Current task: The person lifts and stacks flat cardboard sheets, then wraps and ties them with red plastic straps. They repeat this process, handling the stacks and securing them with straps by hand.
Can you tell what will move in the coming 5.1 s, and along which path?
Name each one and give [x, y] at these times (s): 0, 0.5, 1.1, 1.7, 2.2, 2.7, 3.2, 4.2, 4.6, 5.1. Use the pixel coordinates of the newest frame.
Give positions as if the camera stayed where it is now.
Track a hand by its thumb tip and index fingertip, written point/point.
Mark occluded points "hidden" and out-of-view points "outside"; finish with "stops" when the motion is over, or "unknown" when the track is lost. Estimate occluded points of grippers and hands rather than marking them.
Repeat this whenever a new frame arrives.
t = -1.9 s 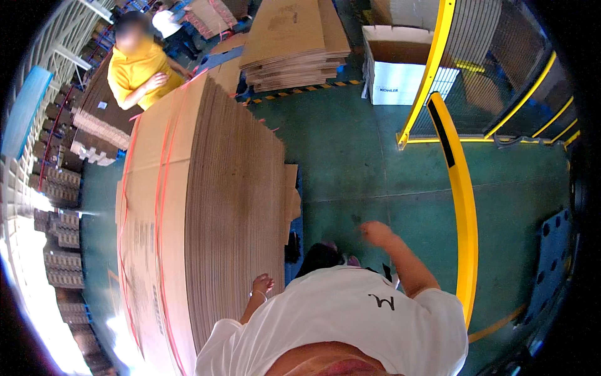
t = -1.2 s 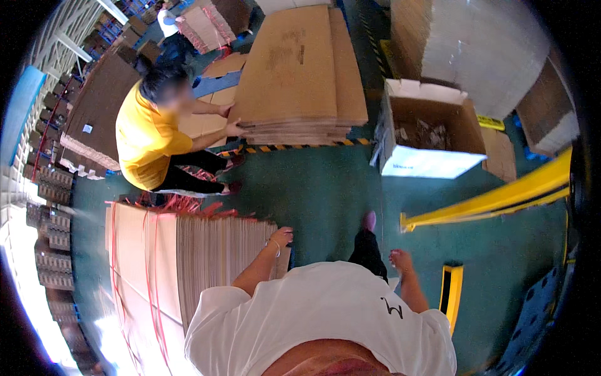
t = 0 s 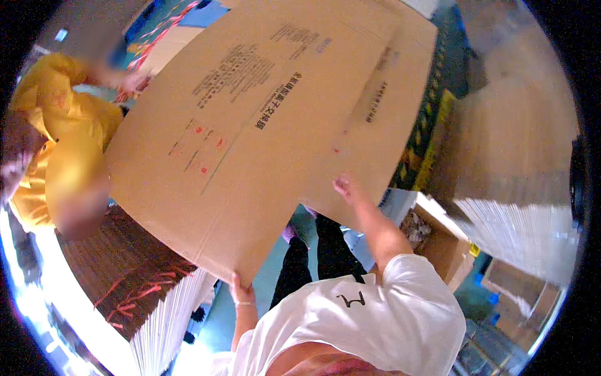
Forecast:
bundle of flat printed cardboard sheets: [258, 103] [215, 139] [170, 200] [111, 249] [97, 252] [94, 291] [95, 293] [94, 289] [92, 287] [105, 288]
left hand: [236, 274]/[236, 267] [217, 327]/[215, 319] outside outside outside/[125, 375] outside outside outside outside outside
right hand: [347, 171]/[340, 174] [358, 83]/[353, 84] [325, 109]/[322, 110] [242, 196]/[244, 187] [214, 267]/[214, 252] [179, 373]/[171, 363] [142, 351]/[146, 332] [122, 349]/[124, 331] [123, 347]/[125, 329] [136, 353]/[141, 339]

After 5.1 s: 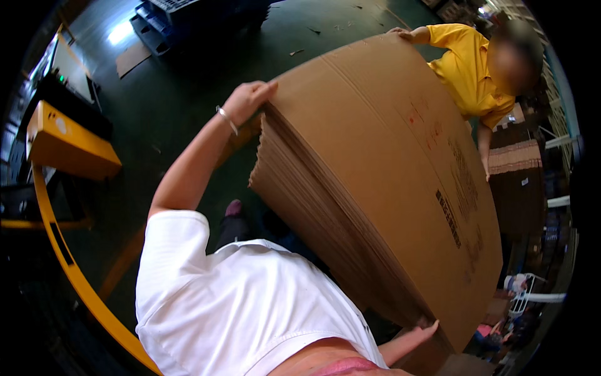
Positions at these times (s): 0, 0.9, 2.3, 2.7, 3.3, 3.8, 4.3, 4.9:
bundle of flat printed cardboard sheets: [418, 197] [443, 206] stops
red plastic strap: hidden [304, 124] [394, 26] [453, 108] [478, 198] [489, 244] [490, 250] [457, 283]
left hand: [275, 87]/[271, 96] [279, 99]/[288, 102] [413, 42]/[407, 42] [472, 134]/[470, 128] [497, 238]/[493, 236] [497, 261]/[494, 262] [493, 286]/[489, 285] [477, 318]/[474, 318]
right hand: [440, 320]/[434, 317] [443, 329]/[447, 328] [298, 352]/[301, 351] [299, 358]/[300, 357] [382, 348]/[381, 346] [430, 324]/[430, 320] [457, 307]/[457, 306] [462, 314]/[460, 311]

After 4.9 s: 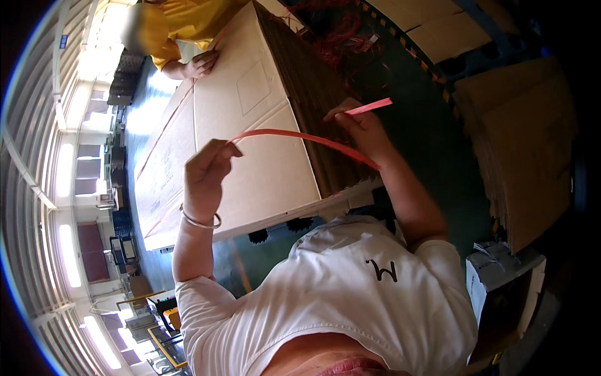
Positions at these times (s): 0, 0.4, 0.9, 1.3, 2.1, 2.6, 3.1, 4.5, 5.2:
red plastic strap: [263, 133] [323, 116] [321, 121] [311, 123] [301, 141] [289, 148] [294, 147] [192, 195] [259, 153]
left hand: [230, 152]/[238, 154] [311, 121]/[323, 113] [325, 113]/[334, 105] [298, 111]/[305, 96] [278, 137]/[285, 127] [278, 136]/[272, 133] [310, 128]/[318, 114] [291, 124]/[292, 116] [260, 179]/[265, 148]
right hand: [338, 115]/[331, 120] [323, 125]/[312, 133] [306, 118]/[301, 128] [306, 129]/[302, 125] [331, 136]/[337, 138] [327, 127]/[332, 131] [296, 130]/[301, 131] [298, 121]/[298, 119] [423, 184]/[425, 174]

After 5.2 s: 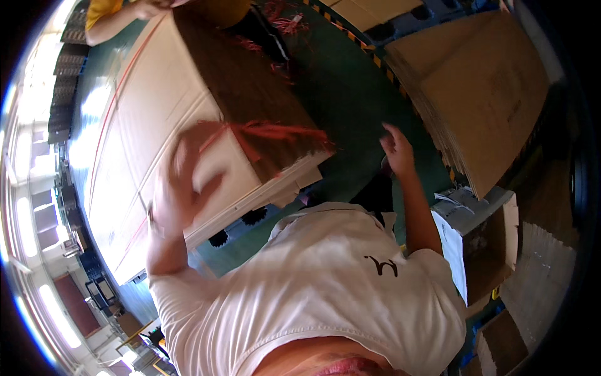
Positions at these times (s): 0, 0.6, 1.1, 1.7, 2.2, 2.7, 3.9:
red plastic strap: hidden hidden [308, 52] [308, 67] [335, 52] [368, 57] [162, 308]
left hand: [218, 169]/[218, 130] [357, 122]/[357, 121] [318, 81]/[313, 78] [310, 76]/[307, 79] [368, 85]/[370, 89] [363, 58]/[368, 60] [168, 375]/[166, 374]
right hand: [384, 141]/[383, 131] [429, 143]/[427, 137] [408, 119]/[405, 113] [383, 119]/[378, 116] [386, 96]/[384, 92] [398, 121]/[393, 119] [126, 112]/[137, 112]

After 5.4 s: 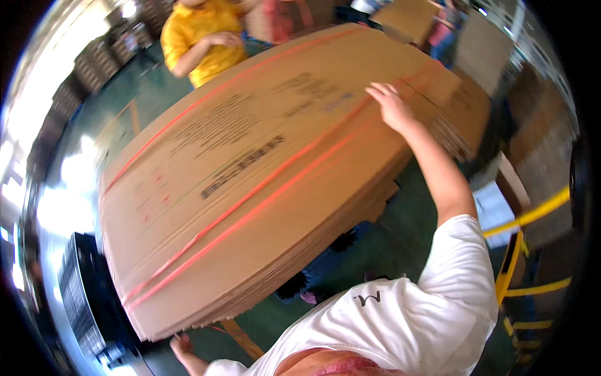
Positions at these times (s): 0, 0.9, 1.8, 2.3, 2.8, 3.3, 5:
red plastic strap: [268, 180] [393, 85] stops
bundle of flat printed cardboard sheets: [465, 108] [465, 108] [465, 108] [460, 103] [454, 103] [453, 108] [445, 105]
left hand: [175, 325]/[177, 321] [361, 218]/[361, 219] [425, 143]/[421, 140] [414, 123]/[409, 111] [408, 112]/[399, 110] [402, 108]/[397, 112] [401, 135]/[398, 141]
right hand: [386, 102]/[371, 91] [446, 240]/[444, 239] [470, 202]/[469, 202] [464, 177]/[464, 178] [466, 166]/[464, 170] [465, 167]/[464, 173] [450, 161]/[446, 168]

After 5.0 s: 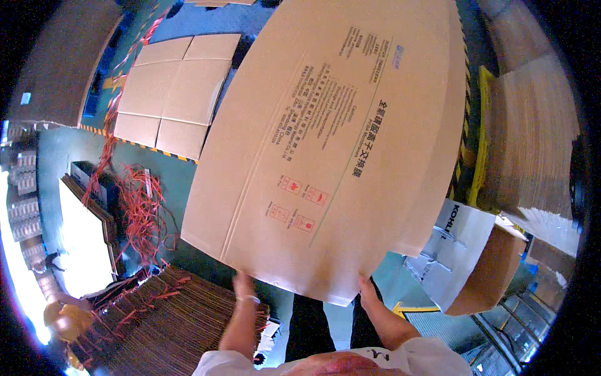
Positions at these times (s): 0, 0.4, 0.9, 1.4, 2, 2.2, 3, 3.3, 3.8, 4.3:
bundle of flat printed cardboard sheets: [329, 136] [336, 129] [331, 128] [338, 139] [318, 163] [302, 164] stops
left hand: [244, 268]/[248, 264] [291, 278]/[297, 274] [294, 273]/[299, 270] [338, 286]/[334, 280] [347, 290]/[339, 287] [344, 302]/[333, 297] [343, 337]/[339, 333] [337, 348]/[331, 342] stops
right hand: [361, 276]/[357, 272] [359, 269]/[360, 263] [363, 265]/[360, 261] [379, 256]/[379, 251] [400, 287]/[399, 286] [398, 286]/[397, 285] [381, 277]/[381, 274] [389, 281]/[389, 279] [398, 265]/[396, 263] [396, 283]/[395, 281]

